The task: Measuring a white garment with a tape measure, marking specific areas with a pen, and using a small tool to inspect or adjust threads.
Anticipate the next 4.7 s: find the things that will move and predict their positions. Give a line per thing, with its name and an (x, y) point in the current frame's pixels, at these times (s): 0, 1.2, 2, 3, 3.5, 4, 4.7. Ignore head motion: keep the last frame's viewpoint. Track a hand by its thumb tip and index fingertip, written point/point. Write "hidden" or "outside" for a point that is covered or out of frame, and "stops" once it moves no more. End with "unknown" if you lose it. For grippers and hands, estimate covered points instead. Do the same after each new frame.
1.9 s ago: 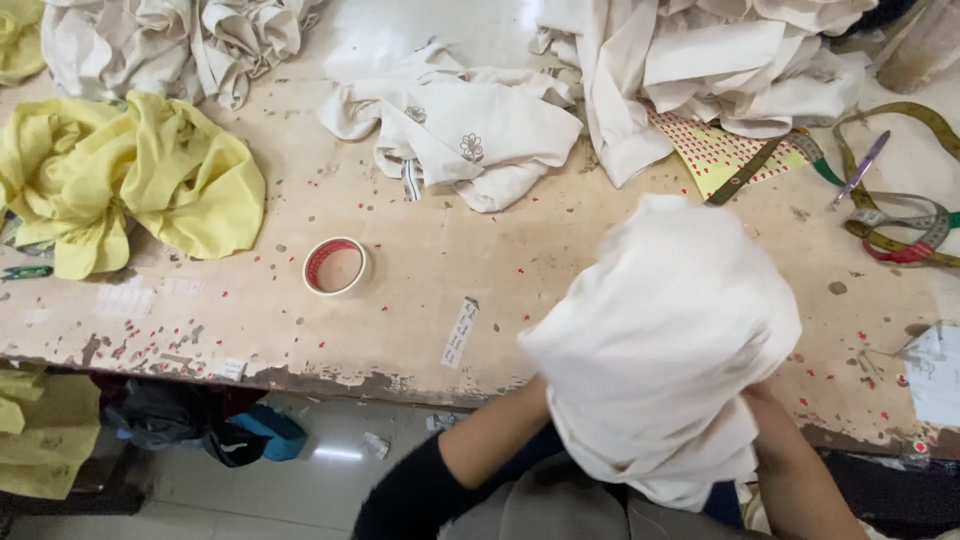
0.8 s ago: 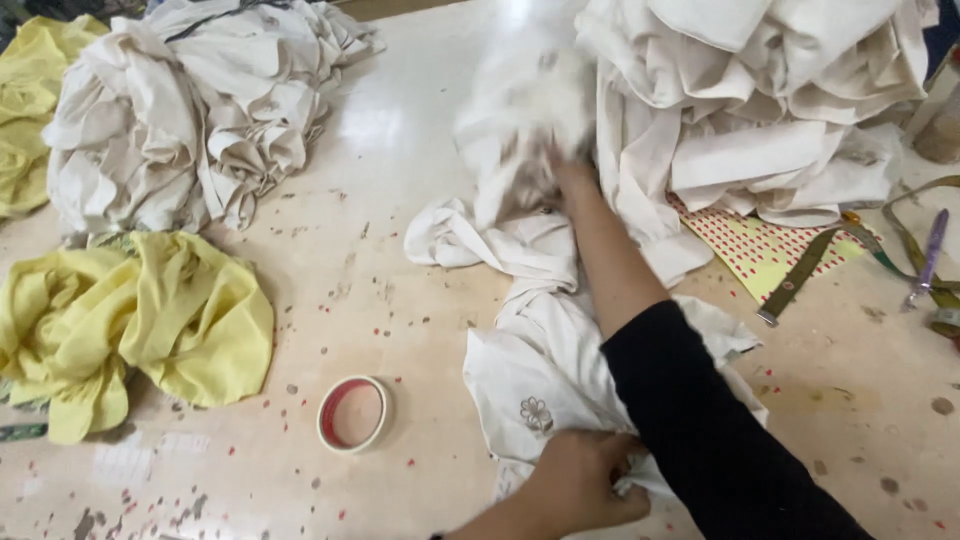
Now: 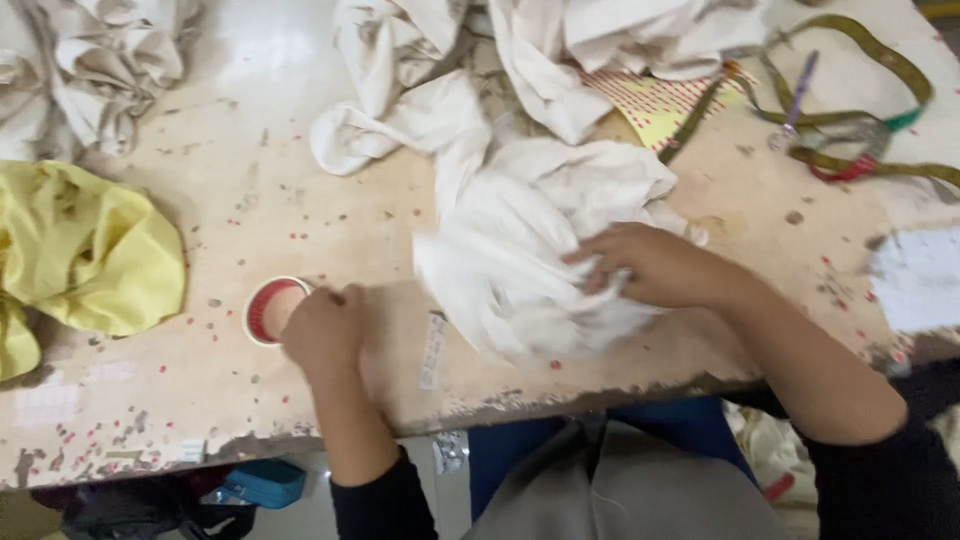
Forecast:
white garment with embroidered flowers: (533, 247) (575, 376) (509, 420) (610, 407) (439, 418) (656, 401) (625, 428)
left hand: (366, 288)/(357, 299) (412, 400)/(411, 393) (264, 320)/(268, 312) (511, 316)/(459, 310) (164, 296)/(133, 287) (241, 358)/(245, 378) (465, 407)/(463, 383)
right hand: (613, 284)/(593, 284) (667, 315)/(666, 239) (716, 311)/(688, 297) (608, 305)/(599, 272) (580, 427)/(583, 414) (927, 158)/(950, 156) (735, 341)/(720, 324)

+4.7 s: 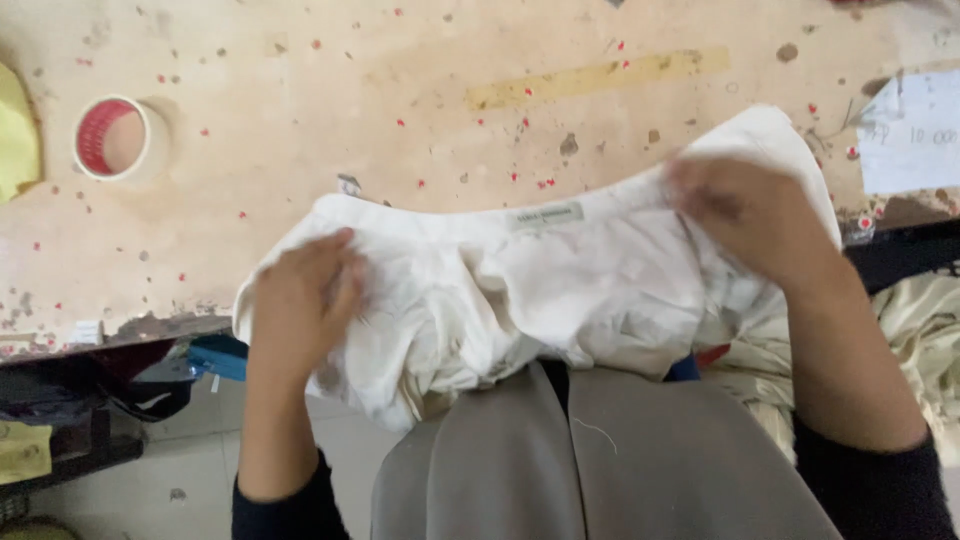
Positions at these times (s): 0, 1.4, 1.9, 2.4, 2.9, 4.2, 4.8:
white garment with embroidered flowers: (533, 293) (531, 245) (535, 258) (539, 274) (544, 223) (431, 226) (268, 299)
left hand: (367, 275)/(368, 250) (294, 177)/(279, 171) (294, 181)/(278, 173) (304, 183)/(289, 178) (217, 211)/(226, 222) (343, 220)/(366, 234) (1, 268)/(97, 327)
right hand: (681, 197)/(669, 177) (756, 103)/(780, 92) (754, 106)/(778, 92) (735, 106)/(750, 92) (839, 173)/(787, 162) (412, 334)/(390, 312) (445, 254)/(417, 139)

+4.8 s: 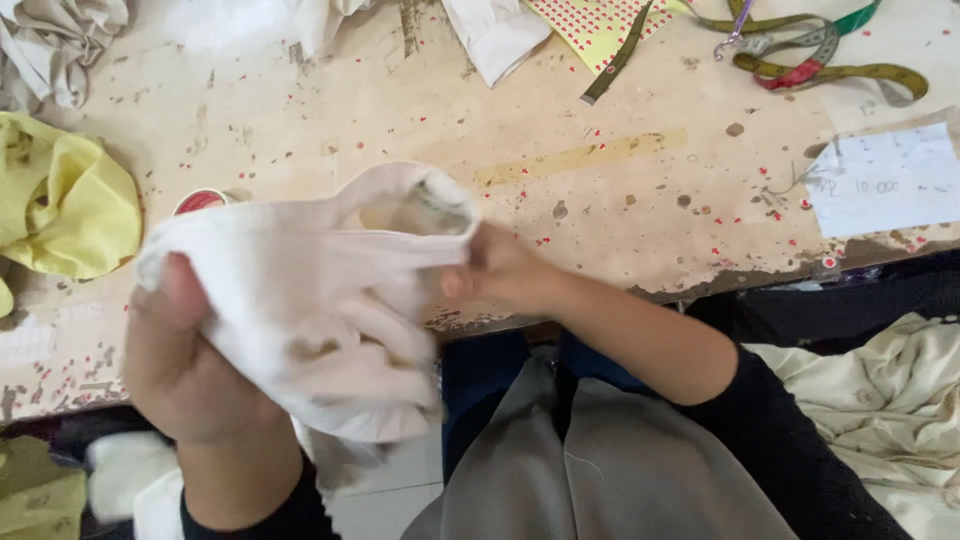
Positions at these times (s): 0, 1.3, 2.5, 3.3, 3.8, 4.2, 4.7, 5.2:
white garment with embroidered flowers: (322, 307) (532, 332) (525, 333) (527, 298) (523, 278) (520, 278) stops
left hand: (179, 268)/(220, 312) (445, 299)/(451, 303) (380, 284)/(387, 277) (410, 272)/(437, 261) (453, 258)/(421, 230) (426, 262)/(408, 249) (419, 257)/(405, 246) (247, 223)/(216, 193)
right hand: (450, 280)/(432, 203) (681, 235)/(672, 267) (641, 254)/(636, 232) (637, 226)/(616, 231) (599, 232)/(632, 198) (623, 220)/(655, 191) (632, 215)/(660, 191) (636, 213)/(666, 189)

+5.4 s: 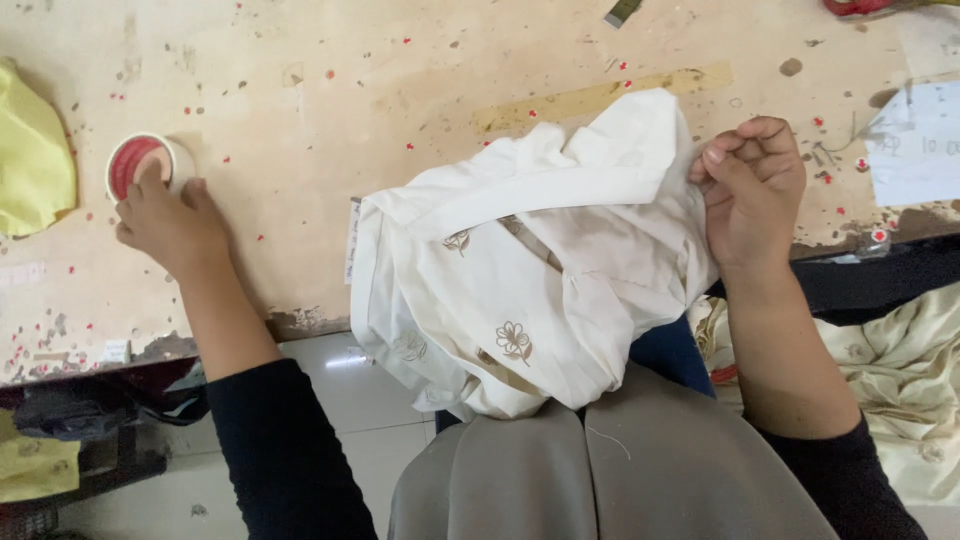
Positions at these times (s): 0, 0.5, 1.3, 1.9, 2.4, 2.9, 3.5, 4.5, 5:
white garment with embroidered flowers: (528, 262) (528, 262) (528, 262) (528, 262) (528, 262) (528, 262) (517, 283) (523, 295) (505, 279)
roll of masking tape: (149, 170) (543, 264) (604, 315) (547, 275) (519, 264) (275, 156) (294, 172) (294, 172) (260, 143)
left hand: (187, 186)/(160, 167) (509, 292)/(515, 291) (580, 316)/(632, 301) (588, 321)/(577, 308) (568, 305)/(565, 303) (317, 184)/(327, 192) (417, 220)/(425, 218) (438, 224)/(434, 226) (308, 185)/(304, 193)
right hand: (706, 151)/(741, 135) (728, 183)/(699, 167) (617, 275)/(625, 287) (598, 257)/(609, 262) (580, 277)/(602, 273) (778, 140)/(807, 114) (631, 187)/(647, 143) (469, 206)/(485, 198) (665, 173)/(661, 81)

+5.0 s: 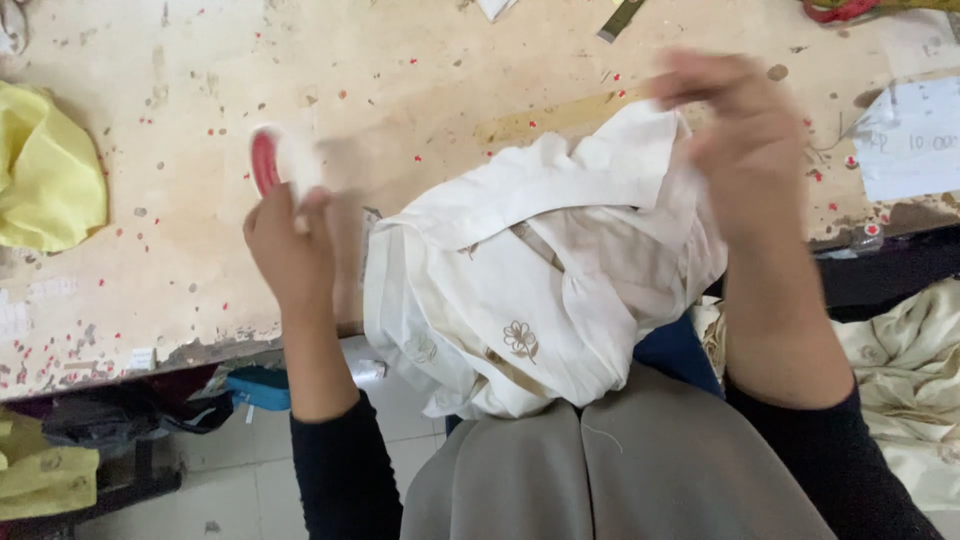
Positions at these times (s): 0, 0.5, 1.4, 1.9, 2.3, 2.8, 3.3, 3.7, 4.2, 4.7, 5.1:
white garment with embroidered flowers: (533, 270) (533, 270) (533, 270) (533, 270) (533, 270) (538, 282) (551, 295) (555, 296) (543, 273) (542, 268) (541, 246)
roll of masking tape: (285, 165) (597, 271) (556, 257) (535, 260) (446, 224) (278, 175) stops
left hand: (327, 202)/(323, 211) (559, 311)/(600, 291) (597, 308)/(590, 285) (577, 314)/(571, 303) (445, 264)/(442, 253) (355, 197)/(328, 153) (564, 203)/(562, 197) (559, 200)/(560, 199) (469, 268)/(457, 266) (431, 238)/(414, 233) (433, 239)/(420, 243)
right hand: (653, 176)/(647, 95) (647, 198)/(598, 235) (595, 283)/(604, 244) (587, 280)/(611, 254) (768, 217)/(775, 209) (601, 220)/(625, 181) (582, 243)/(617, 226) (570, 208)/(599, 191) (620, 254)/(629, 221) (657, 169)/(666, 159) (670, 185)/(668, 150)

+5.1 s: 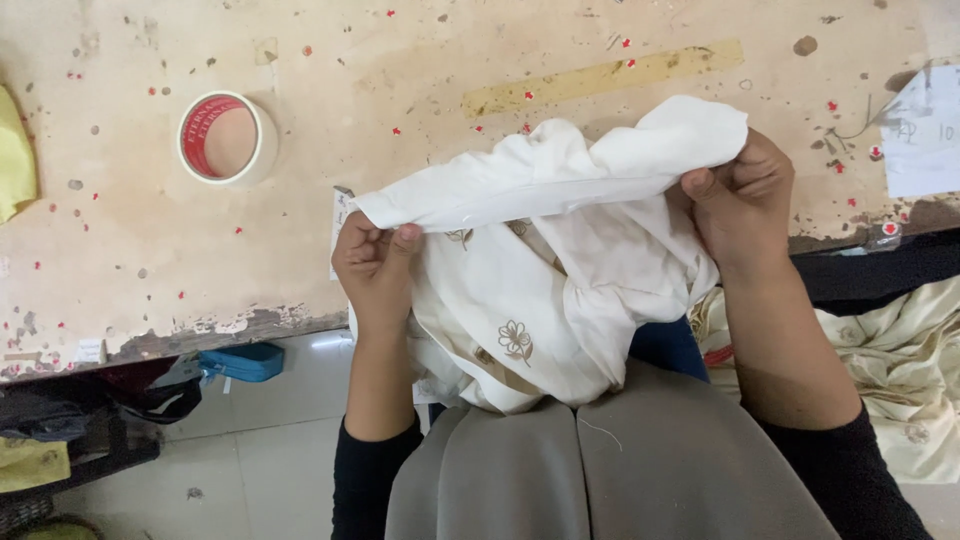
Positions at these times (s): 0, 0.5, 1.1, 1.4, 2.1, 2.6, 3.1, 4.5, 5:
white garment with embroidered flowers: (540, 258) (548, 248) (533, 263) (537, 242) (563, 260) (644, 243) (561, 355) (529, 198) (523, 158)
left hand: (411, 226)/(396, 229) (404, 222)/(396, 227) (393, 215)/(382, 206) (407, 199)/(385, 140) (396, 239)/(398, 216) (350, 201)/(379, 166) (491, 236)/(493, 183) (505, 124)/(490, 131) (518, 60)/(526, 59)
right hand: (688, 176)/(686, 131) (696, 174)/(693, 137) (715, 137)/(760, 121) (713, 90)/(676, 39) (705, 36)/(694, 29) outside (587, 231)/(611, 78) outside outside

